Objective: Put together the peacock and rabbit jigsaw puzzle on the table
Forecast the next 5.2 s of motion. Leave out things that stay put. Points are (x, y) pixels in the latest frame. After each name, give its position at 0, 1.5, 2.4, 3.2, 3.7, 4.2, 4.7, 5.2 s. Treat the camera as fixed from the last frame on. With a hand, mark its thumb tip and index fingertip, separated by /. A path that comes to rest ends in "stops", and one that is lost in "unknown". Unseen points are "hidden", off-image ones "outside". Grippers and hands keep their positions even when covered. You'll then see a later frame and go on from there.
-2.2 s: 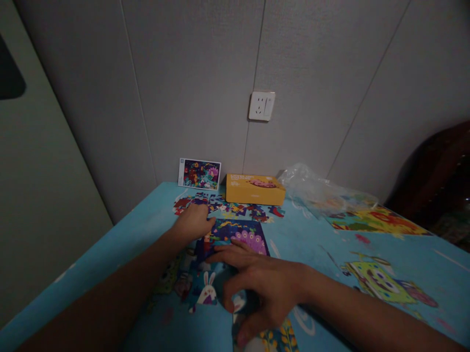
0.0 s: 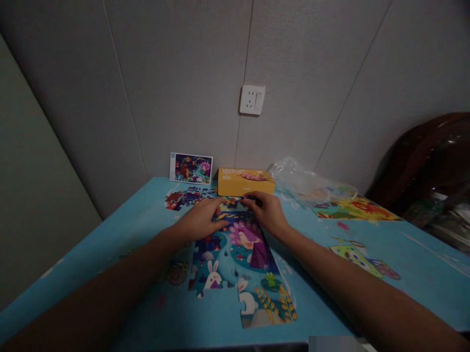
dark blue patterned puzzle piece: (231, 203) (232, 208) (232, 207) (229, 216) hidden hidden hidden hidden
small navy puzzle piece: hidden hidden hidden hidden (261, 200) (268, 194) (264, 200) (262, 203)
left hand: (226, 222)/(228, 205) (222, 213)/(226, 210) (220, 212)/(223, 210) (222, 213)/(228, 209) (221, 216)/(226, 210) (216, 216)/(221, 215) (217, 217)/(222, 217) (180, 194)/(181, 189)
right hand: (244, 201)/(242, 200) (240, 206)/(238, 204) (240, 209)/(240, 211) (233, 220)/(236, 226) (264, 197)/(264, 203) (274, 190)/(274, 195) (261, 203)/(268, 199) (260, 204)/(268, 204)

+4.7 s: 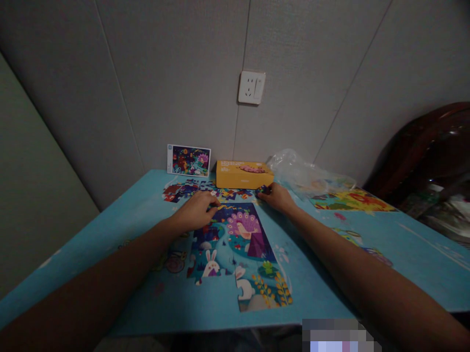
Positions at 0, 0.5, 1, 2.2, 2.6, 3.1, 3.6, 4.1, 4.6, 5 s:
left hand: (216, 208)/(220, 209) (178, 186)/(179, 181) (204, 193)/(207, 188) (205, 197)/(202, 190) (205, 195)/(204, 193) (208, 197)/(206, 192) (207, 195)/(205, 190) (207, 194)/(205, 188) (202, 192)/(208, 189) (212, 201)/(213, 194)
right hand: (260, 195)/(267, 192) (259, 196)/(267, 196) (260, 196)/(269, 196) (255, 197)/(262, 199) (254, 199)/(258, 199) (258, 199)/(258, 198) (255, 198)/(257, 195) stops

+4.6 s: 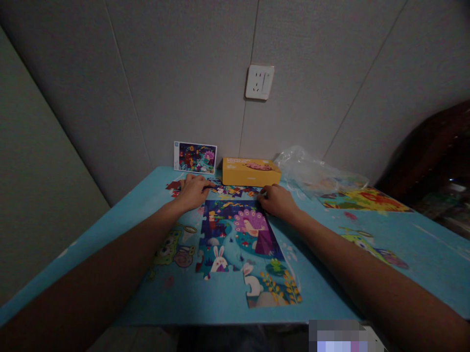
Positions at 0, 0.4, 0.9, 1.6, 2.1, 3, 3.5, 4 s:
white rabbit puzzle piece: hidden hidden hidden hidden hidden (214, 192) (236, 199) (236, 204)
left hand: (209, 189)/(214, 186) (219, 198)/(219, 191) (217, 195)/(214, 188) (222, 200)/(225, 191) (226, 201)/(228, 190) (216, 195)/(216, 183) (237, 202)/(241, 196) (228, 203)/(234, 197)
right hand: (261, 196)/(262, 194) (260, 196)/(261, 194) (260, 197)/(261, 195) (260, 197)/(261, 196) (260, 197)/(261, 195) (260, 197)/(261, 196) (237, 202)/(240, 206) (241, 204)/(243, 209)

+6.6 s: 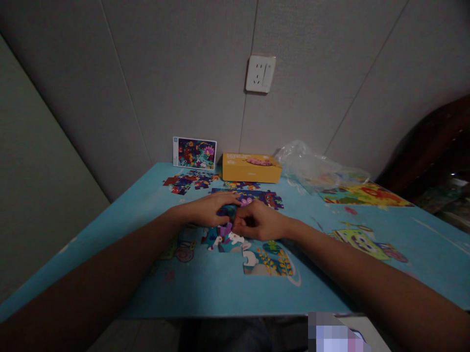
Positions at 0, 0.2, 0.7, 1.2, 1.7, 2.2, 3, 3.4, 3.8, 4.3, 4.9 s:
white rabbit puzzle piece: (235, 242) (233, 247) (233, 258) (234, 260) stops
left hand: (229, 219)/(242, 206) (227, 227)/(243, 207) (228, 233)/(245, 207) (228, 236)/(244, 207) (230, 244)/(243, 206) (229, 246)/(244, 207) (227, 244)/(244, 206) (231, 229)/(244, 206) (233, 207)/(232, 195) (230, 205)/(228, 192) (212, 190)/(210, 184)
right hand: (236, 233)/(242, 235) (233, 240)/(241, 240) (235, 251)/(244, 245) (237, 255)/(244, 248) (239, 246)/(244, 241) (239, 224)/(251, 231) (237, 247)/(248, 246) (235, 257)/(247, 254) (241, 226)/(250, 227) (247, 217)/(254, 219) (251, 207)/(256, 211)

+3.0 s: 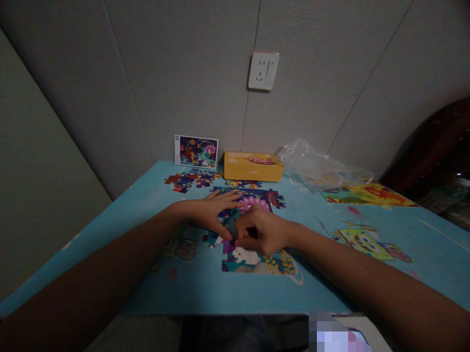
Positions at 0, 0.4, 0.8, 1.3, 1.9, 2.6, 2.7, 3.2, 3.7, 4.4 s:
dark purple puzzle piece: hidden hidden hidden hidden hidden hidden (189, 179) (232, 191) (240, 188) (265, 185)
left hand: (229, 242)/(245, 205) (233, 227)/(246, 204) (234, 206)/(234, 193) (232, 203)/(229, 191) (214, 188)/(212, 182) (191, 183)/(187, 178) (193, 182)/(188, 177) (234, 198)/(241, 181) (229, 189)/(235, 179) (193, 176)/(180, 163)
right hand: (239, 245)/(250, 245) (237, 255)/(249, 252) (243, 224)/(252, 225) (249, 216)/(256, 218) (253, 206)/(258, 209) (246, 203)/(245, 193) (246, 202)/(245, 192) (241, 195)/(241, 196) (249, 186)/(249, 191) (265, 187)/(268, 181)

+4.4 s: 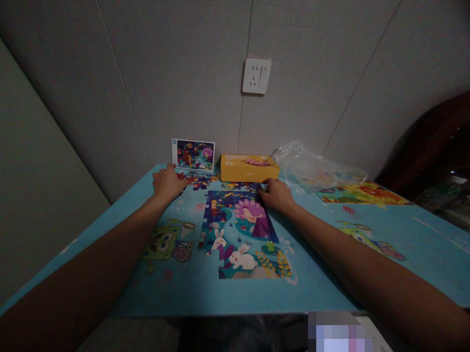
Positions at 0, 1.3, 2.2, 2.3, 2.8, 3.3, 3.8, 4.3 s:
blue multicolored puzzle piece: hidden hidden (222, 188) (229, 194) (239, 181) (248, 185) hidden hidden
red and teal puzzle piece: hidden hidden hidden hidden hidden (192, 181) (197, 179) (226, 184)
left hand: (189, 179)/(177, 167) (194, 179)/(187, 170) (225, 196)/(228, 178) (230, 203)/(235, 184) (201, 183)/(192, 171) (195, 183)/(191, 181) (203, 181)/(197, 176) (223, 186)/(225, 175)
right hand: (261, 188)/(264, 183) (256, 188)/(249, 185) (240, 208)/(227, 183) (239, 212)/(224, 192) (244, 199)/(237, 178) (243, 195)/(243, 187) (243, 192)/(242, 174) (236, 213)/(231, 177)

